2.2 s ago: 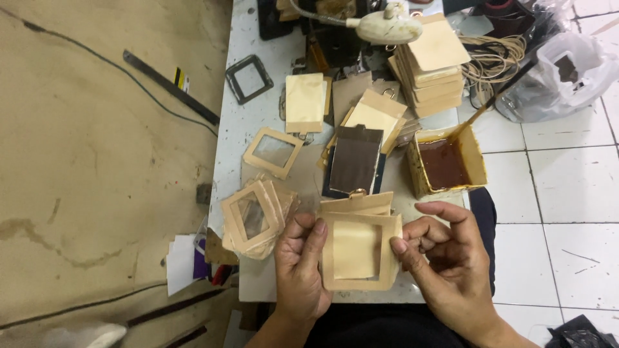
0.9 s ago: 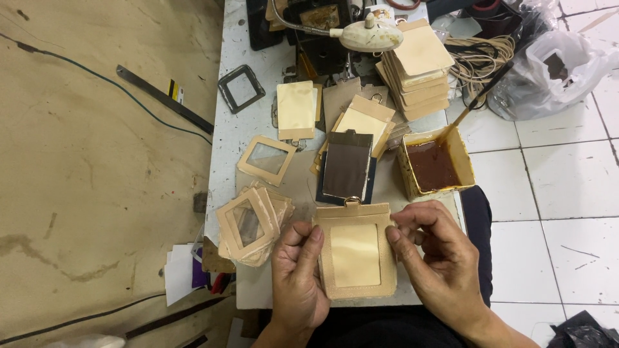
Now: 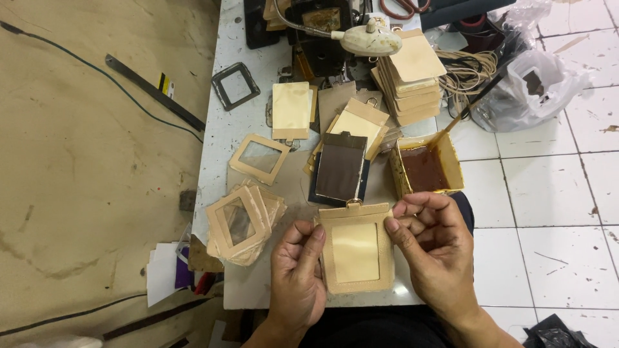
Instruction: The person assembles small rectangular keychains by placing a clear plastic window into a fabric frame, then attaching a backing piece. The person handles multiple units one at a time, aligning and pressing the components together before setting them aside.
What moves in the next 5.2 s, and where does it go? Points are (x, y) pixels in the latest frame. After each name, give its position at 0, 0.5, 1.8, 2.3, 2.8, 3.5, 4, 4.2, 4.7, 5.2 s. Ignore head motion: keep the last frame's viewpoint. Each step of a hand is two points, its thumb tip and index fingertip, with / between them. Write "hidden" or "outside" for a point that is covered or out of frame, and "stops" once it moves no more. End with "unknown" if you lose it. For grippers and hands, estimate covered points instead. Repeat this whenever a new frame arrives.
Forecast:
tan frame with clear plastic window: (356, 253) (356, 252) (357, 258) (351, 252) (357, 251) (360, 249) (350, 249) (346, 239) (358, 232) (365, 230)
tan and cream backing with metal ring: (356, 246) (356, 245) (359, 251) (352, 245) (356, 243) (359, 242) (351, 242) (348, 233) (359, 227) (366, 224)
left hand: (320, 232)/(321, 238) (321, 232)/(320, 237) (318, 230)/(324, 233) (318, 230)/(320, 232) (322, 228)/(326, 233) (323, 231)/(323, 238) (318, 226)/(324, 222) (315, 223)/(326, 211) (326, 224)/(337, 204) (329, 229)/(339, 205)
right hand: (392, 224)/(407, 201) (392, 221)/(411, 196) (393, 216)/(401, 188) (393, 225)/(422, 201) (387, 229)/(416, 196) (387, 228)/(410, 191) (392, 222)/(407, 179) (388, 223)/(407, 181) (371, 231)/(394, 181) (378, 227)/(411, 178)

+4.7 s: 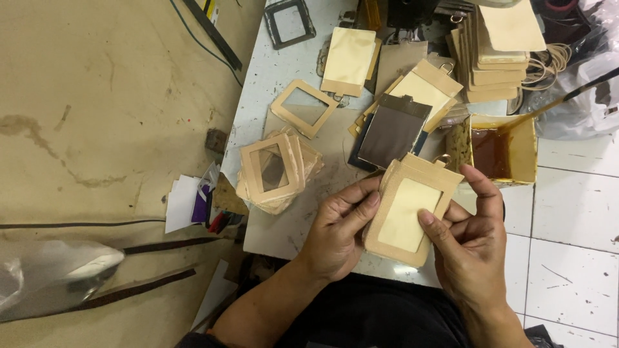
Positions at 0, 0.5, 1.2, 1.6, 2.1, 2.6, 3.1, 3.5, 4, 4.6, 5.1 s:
tan frame with clear plastic window: (409, 215) (419, 214) (408, 201) (408, 201) (406, 196) (407, 196) (423, 216) (417, 213) (424, 208) (434, 194) (433, 194)
tan and cream backing with metal ring: (411, 209) (420, 208) (409, 195) (409, 195) (407, 190) (408, 191) (430, 211) (422, 207) (429, 203) (440, 191) (439, 190)
left hand: (377, 199)/(393, 180) (380, 204)/(392, 182) (395, 218)/(381, 184) (396, 218)/(382, 185) (395, 216)/(376, 182) (395, 215)/(376, 183) (405, 224)/(412, 190) (379, 197)/(383, 206) (374, 189)/(388, 191) (383, 208)/(391, 199) (383, 204)/(388, 194)
right hand: (425, 216)/(463, 168) (436, 214)/(487, 169) (446, 221)/(475, 172) (447, 223)/(477, 171) (445, 226)/(476, 173) (448, 231)/(474, 173) (456, 202)/(527, 138) (454, 195)/(506, 143) (462, 190)/(516, 147) (470, 183)/(524, 149) (469, 184)/(523, 152)

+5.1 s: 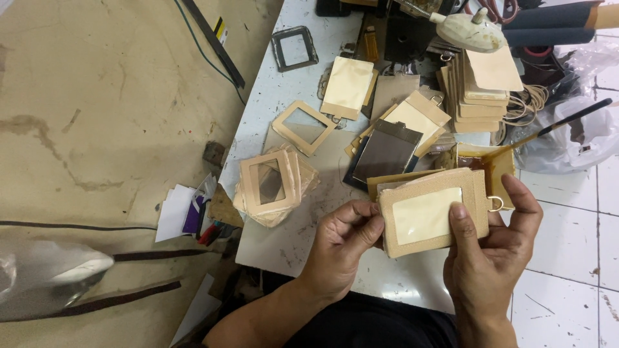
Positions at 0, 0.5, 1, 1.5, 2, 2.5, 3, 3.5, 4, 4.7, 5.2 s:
tan frame with clear plastic window: (427, 216) (428, 217) (425, 216) (421, 213) (386, 256) (398, 264) (399, 261) (397, 257) (395, 260) (406, 206) (395, 198)
tan and cream backing with metal ring: (432, 213) (433, 213) (428, 213) (433, 208) (389, 259) (391, 271) (388, 268) (382, 265) (380, 268) (398, 210) (394, 198)
left hand: (380, 223)/(385, 213) (383, 222)/(389, 218) (389, 225)/(395, 221) (388, 236)/(377, 203) (384, 240)/(390, 210) (398, 249)/(400, 219) (397, 244)/(403, 230) (396, 236)/(394, 223) (398, 238)/(402, 228) (371, 232)/(349, 181) (366, 224)/(371, 200)
right hand: (460, 208)/(508, 182) (458, 210)/(503, 186) (452, 207)/(485, 182) (450, 217)/(503, 199) (425, 237)/(446, 182) (411, 232)/(415, 186) (414, 228)/(426, 174) (430, 242)/(454, 187) (430, 240)/(433, 187) (442, 211)/(466, 178) (380, 226)/(415, 201)

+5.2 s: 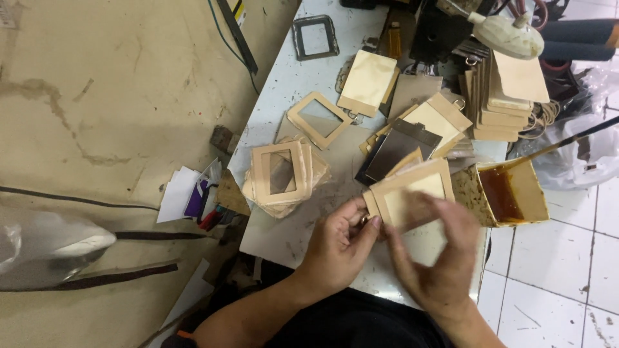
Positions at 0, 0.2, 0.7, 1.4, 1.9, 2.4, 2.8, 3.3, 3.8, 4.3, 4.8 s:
tan frame with clear plastic window: (414, 198) (398, 195) (389, 204) (428, 221) (376, 223) (392, 207) (392, 204) (398, 214) (439, 253) (444, 260) (434, 260)
tan and cream backing with metal ring: (406, 198) (393, 195) (376, 213) (364, 227) (370, 256) (370, 256) (370, 256) (370, 256) (368, 250) (373, 217) (379, 78)
left hand: (381, 222)/(388, 198) (372, 224)/(382, 208) (362, 225)/(364, 203) (408, 264)/(398, 198) (366, 204)/(378, 202) (362, 209)/(366, 195) (361, 206)/(364, 192) (359, 215)/(361, 194) (380, 261)/(355, 199) (368, 195)/(377, 156) (404, 51)/(405, 35)
right hand: (394, 226)/(436, 203) (374, 223)/(384, 200) (397, 231)/(415, 189) (466, 216)/(492, 187) (404, 219)/(440, 169) (422, 206)/(458, 168) (426, 204)/(455, 170) (433, 214)/(459, 179) (479, 260)/(516, 233) (480, 261)/(511, 237) (467, 263)/(492, 251)

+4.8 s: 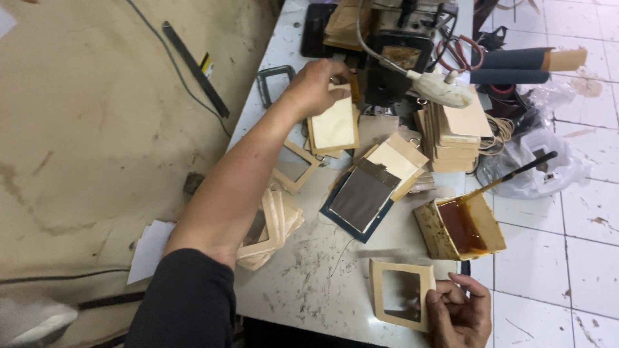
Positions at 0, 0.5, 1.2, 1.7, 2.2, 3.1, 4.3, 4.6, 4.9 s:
tan frame with clear plastic window: (401, 294) (396, 293) (394, 296) (439, 326) (400, 345) (336, 313) (344, 316) (347, 320) (349, 321)
tan and cream backing with metal ring: (333, 120) (323, 133) stops
tan and cream backing with metal ring: (396, 160) (401, 158) (369, 183) (334, 268) (337, 282) (345, 304) stops
left hand: (350, 96)/(350, 81) (418, 179)/(386, 129) (366, 160)/(347, 126) (331, 245)/(333, 234) (321, 270)/(321, 243) (307, 295)/(309, 300) (314, 299)/(310, 295) (316, 301)/(314, 296) (317, 302)/(313, 299)
right hand: (432, 294)/(453, 279) (427, 295)/(443, 277) (426, 301)/(440, 285) (472, 323)/(496, 310) (427, 343)/(444, 306) (368, 306)/(383, 276) (382, 305)/(400, 287) (386, 304)/(408, 285) (388, 305)/(412, 285)

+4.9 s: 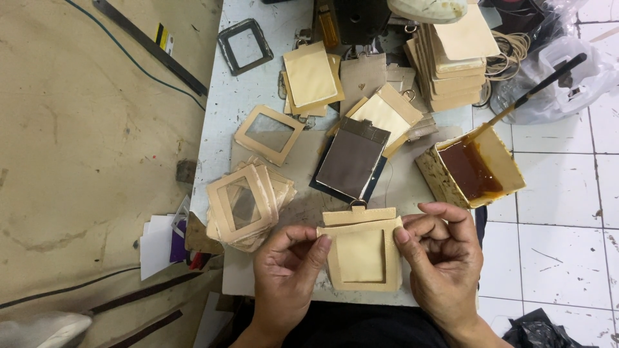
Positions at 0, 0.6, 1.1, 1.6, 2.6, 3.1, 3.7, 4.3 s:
tan and cream backing with metal ring: (362, 245) (362, 245) (362, 245) (362, 250) (363, 250) (367, 247) (374, 241) (375, 238)
left hand: (328, 242)/(323, 240) (327, 245)/(322, 242) (327, 249)/(321, 247) (328, 247)/(322, 244) (326, 244)/(323, 240) (322, 241)/(323, 241) (319, 239)/(321, 236) (310, 238)/(313, 233)
right hand: (402, 233)/(425, 209) (402, 232)/(428, 207) (400, 236)/(432, 206) (404, 234)/(432, 208) (409, 232)/(437, 202) (411, 229)/(442, 200) (411, 221)/(440, 194) (409, 221)/(436, 192)

